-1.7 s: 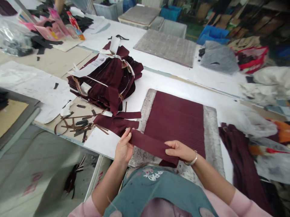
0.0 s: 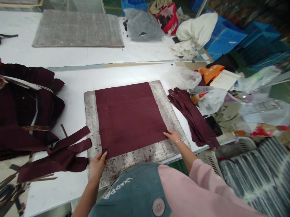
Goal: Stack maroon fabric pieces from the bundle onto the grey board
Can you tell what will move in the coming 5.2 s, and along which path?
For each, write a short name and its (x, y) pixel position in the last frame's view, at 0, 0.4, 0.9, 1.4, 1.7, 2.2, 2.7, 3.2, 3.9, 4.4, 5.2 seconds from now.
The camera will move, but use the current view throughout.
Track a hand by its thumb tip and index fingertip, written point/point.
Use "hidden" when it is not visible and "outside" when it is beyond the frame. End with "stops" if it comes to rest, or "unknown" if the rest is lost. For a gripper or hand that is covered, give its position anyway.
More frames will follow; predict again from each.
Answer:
maroon fabric strip: (57, 163) (57, 163) (57, 163) (57, 163) (57, 163) (57, 163) (57, 163) (57, 163) (57, 163) (58, 164) (66, 168)

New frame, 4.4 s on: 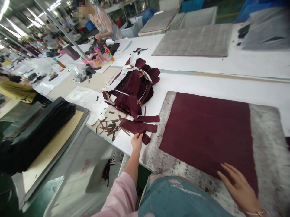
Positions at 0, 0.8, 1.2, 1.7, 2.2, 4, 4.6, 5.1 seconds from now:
maroon fabric strip: (135, 128) (141, 135) (151, 136) (157, 141) (152, 148) (162, 148) (191, 178) (197, 174)
left hand: (142, 134)/(141, 137) (149, 140)/(149, 143) (145, 132)/(153, 131) (150, 134)/(150, 133) (153, 144)/(152, 143) (128, 130)/(126, 128) (186, 179)/(190, 171) (167, 156)/(164, 155)
right hand: (221, 175)/(221, 166) (154, 146)/(158, 149) (162, 150)/(170, 156) (166, 150)/(169, 152) (165, 151)/(166, 155) (203, 178)/(206, 184) (213, 194)/(216, 202) (258, 204)/(260, 207)

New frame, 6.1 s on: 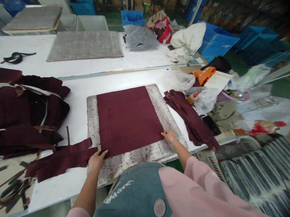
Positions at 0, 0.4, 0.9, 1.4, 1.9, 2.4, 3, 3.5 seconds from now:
left hand: (107, 150)/(104, 154) (105, 152)/(105, 155) (105, 151)/(104, 155) (106, 151)/(104, 155) (106, 151)/(103, 159) (105, 151)/(99, 154) (99, 157)/(95, 155) (114, 159)/(108, 151)
right hand: (162, 133)/(164, 136) (162, 134)/(164, 137) (162, 134)/(164, 137) (162, 133)/(164, 136) (162, 133)/(164, 136) (163, 133)/(166, 136) (164, 134)/(167, 137) (150, 145)/(149, 135)

